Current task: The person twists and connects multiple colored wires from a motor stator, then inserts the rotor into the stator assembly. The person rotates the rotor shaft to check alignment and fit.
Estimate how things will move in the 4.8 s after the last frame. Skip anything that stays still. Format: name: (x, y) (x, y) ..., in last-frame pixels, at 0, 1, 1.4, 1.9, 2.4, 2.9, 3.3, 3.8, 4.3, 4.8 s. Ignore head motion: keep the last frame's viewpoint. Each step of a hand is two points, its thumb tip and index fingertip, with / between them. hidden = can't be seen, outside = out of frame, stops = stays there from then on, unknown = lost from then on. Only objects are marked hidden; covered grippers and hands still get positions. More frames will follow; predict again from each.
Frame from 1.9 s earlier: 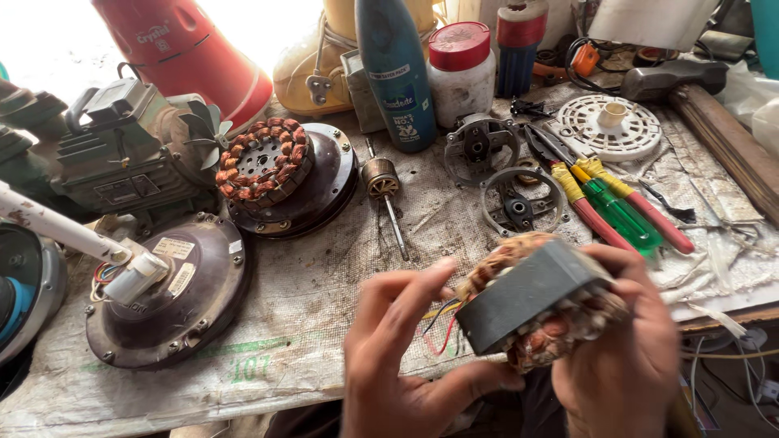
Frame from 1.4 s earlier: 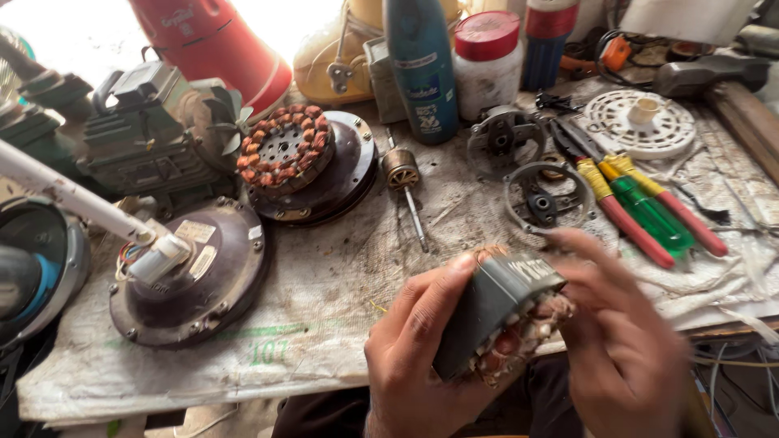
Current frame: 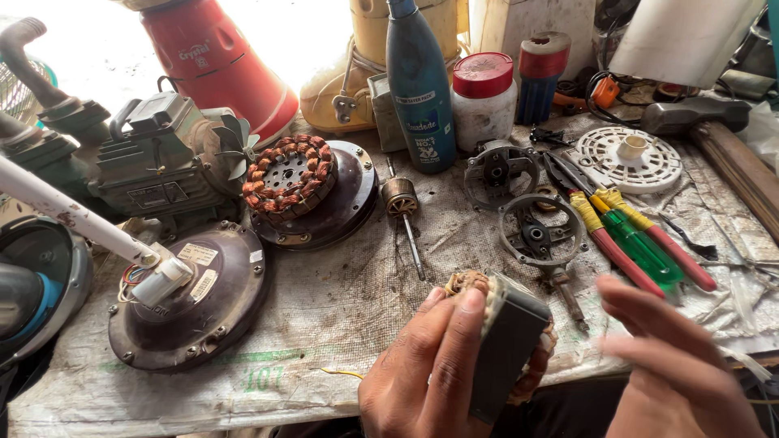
grey square motor stator with copper windings and colored wires: (505, 344) (549, 348) (529, 369) (470, 335) (479, 329) (485, 332) (477, 331) (465, 318) (464, 321) (488, 313)
left hand: (524, 353)/(475, 296) (491, 342)/(463, 299) (423, 302)/(507, 293) (390, 299)/(481, 273) (399, 298)/(477, 273) (405, 291)/(482, 274) (395, 290)/(477, 273) (387, 294)/(468, 289) (383, 291)/(468, 281) (408, 293)/(485, 283)
right hand: (553, 404)/(559, 343) (575, 434)/(574, 262) (561, 417)/(617, 295) (516, 420)/(507, 355) (546, 351)/(567, 313) (559, 328)/(554, 320) (537, 339)/(545, 302) outside/(448, 333) (415, 435)/(449, 337) (468, 375)/(494, 329)

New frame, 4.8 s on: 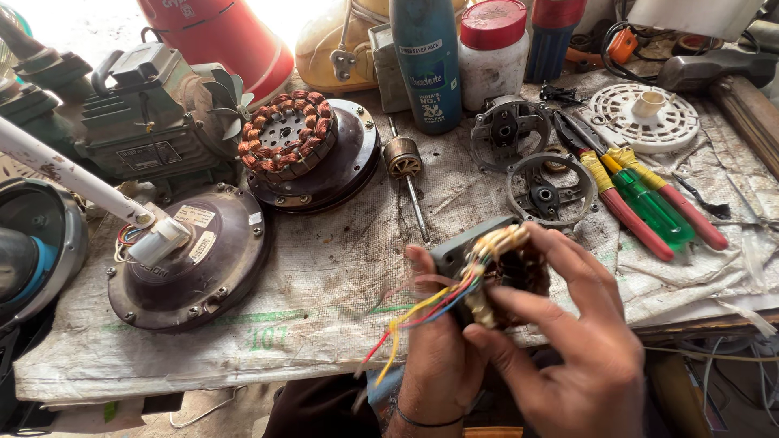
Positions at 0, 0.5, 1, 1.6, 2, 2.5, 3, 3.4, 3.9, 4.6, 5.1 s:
grey square motor stator with copper windings and colored wires: (492, 274) (504, 268) (504, 271) (502, 272) (512, 276) (504, 276) (503, 274) (511, 277) (503, 278) (499, 279) (490, 285)
left hand: (410, 256)/(488, 246) (444, 261)/(493, 255) (448, 272)/(490, 260) (435, 259)/(493, 255) (446, 266)/(490, 255) (440, 264)/(487, 264) (443, 262)/(493, 256) (451, 275)/(482, 253) (441, 257)/(495, 249) (435, 254)/(498, 248) (418, 251)/(491, 254)
right hand: (471, 333)/(498, 289) (498, 309)/(529, 266) (527, 301)/(536, 292) (547, 280)/(560, 262) (529, 324)/(533, 308) (574, 297)/(560, 297) (509, 329)/(527, 295) (551, 304)/(552, 298) (532, 300)/(553, 276) (538, 300)/(535, 274) (570, 276)/(581, 224)

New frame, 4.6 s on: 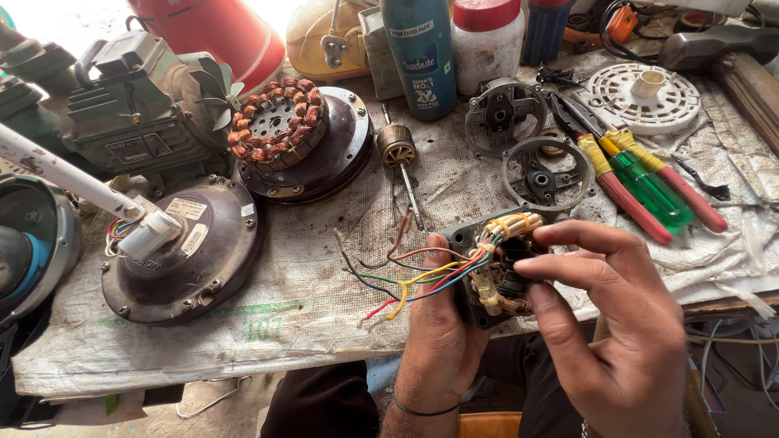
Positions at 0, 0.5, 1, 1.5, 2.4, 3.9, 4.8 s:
grey square motor stator with copper windings and colored wires: (495, 266) (487, 272) (474, 272) (515, 273) (531, 276) (487, 285) (490, 296)
left hand: (431, 242)/(495, 235) (414, 240)/(487, 241) (393, 241)/(475, 238) (451, 244)/(507, 229) (498, 259)/(505, 234) (405, 253)/(476, 231) (423, 300)/(461, 273)
right hand: (534, 286)/(530, 260) (566, 262)/(578, 209) (537, 286)/(558, 251) (476, 321)/(512, 267) (623, 301)/(630, 288) (503, 348)/(521, 321) (562, 335)/(552, 318)

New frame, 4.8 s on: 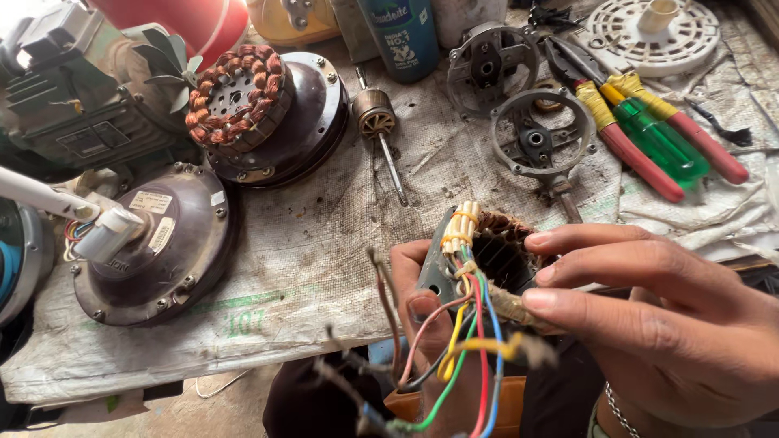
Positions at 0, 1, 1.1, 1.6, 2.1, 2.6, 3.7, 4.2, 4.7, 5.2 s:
grey square motor stator with copper windings and colored wires: (484, 270) (499, 289) (507, 285) (510, 277) (521, 278) (520, 280) (501, 286) (482, 291) (484, 305) (489, 313)
left hand: (414, 279)/(456, 246) (412, 275)/(467, 255) (426, 272)/(475, 256) (434, 257)/(484, 252) (449, 259)/(483, 270) (448, 259)/(481, 268) (413, 267)/(457, 243) (406, 269)/(439, 243) (383, 271)/(450, 254) (392, 278)/(462, 255)
right hand: (561, 308)/(548, 294) (557, 307)/(562, 261) (574, 285)/(570, 252) (573, 261)/(567, 246) (590, 245)/(584, 242) (592, 240)/(582, 241) (537, 292)/(566, 276) (508, 331)/(527, 299) (495, 356)/(500, 337) (516, 421)/(592, 264)

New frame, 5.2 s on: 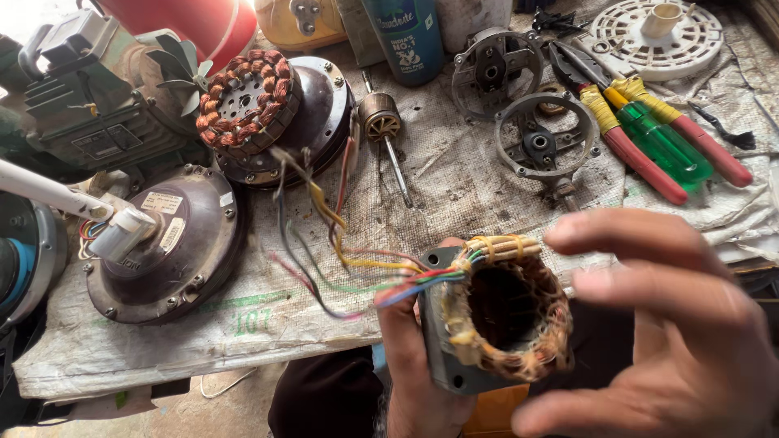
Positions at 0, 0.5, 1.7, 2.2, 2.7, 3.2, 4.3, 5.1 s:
grey square motor stator with copper windings and colored wires: (493, 314) (476, 330) (487, 258) (491, 262) (493, 276) (485, 301) (492, 325) (460, 287)
left hand: (397, 279)/(466, 256) (407, 267)/(484, 254) (405, 254)/(498, 241) (405, 250)/(507, 230) (443, 276)/(473, 212) (463, 334)/(455, 207) (486, 340)/(446, 208) (472, 322)/(419, 212)
right hand: (519, 420)/(595, 265) (477, 403)/(546, 222) (547, 267)/(567, 241) (621, 221)/(589, 237) (526, 333)/(530, 273) (524, 374)/(545, 365) (573, 340)/(602, 316) (507, 338)/(504, 296)

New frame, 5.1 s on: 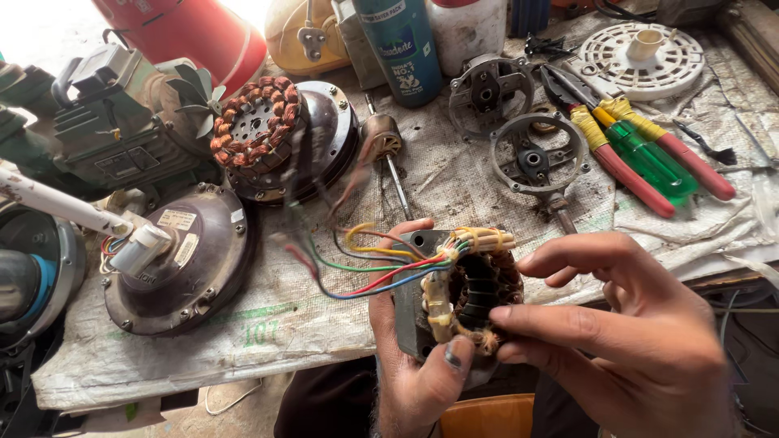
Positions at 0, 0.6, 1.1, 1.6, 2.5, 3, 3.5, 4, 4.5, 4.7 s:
grey square motor stator with copper windings and colored wires: (460, 298) (458, 296) (466, 288) (489, 262) (485, 259) (486, 260) (475, 252) (473, 252) stops
left hand: (470, 332)/(420, 226) (476, 327)/(424, 228) (486, 314)/(424, 224) (531, 277)/(465, 216) (470, 314)/(453, 227) (448, 302)/(453, 226) (448, 300)/(434, 208) (400, 206)/(385, 191) (411, 203)/(393, 224) (400, 199)/(395, 218)
right hand: (507, 348)/(502, 306) (547, 305)/(530, 295) (535, 328)/(528, 301) (550, 320)/(545, 290) (484, 321)/(528, 213) (496, 318)/(527, 214) (488, 306)/(517, 222) (508, 302)/(535, 198) (523, 298)/(544, 191) (530, 288)/(564, 182)

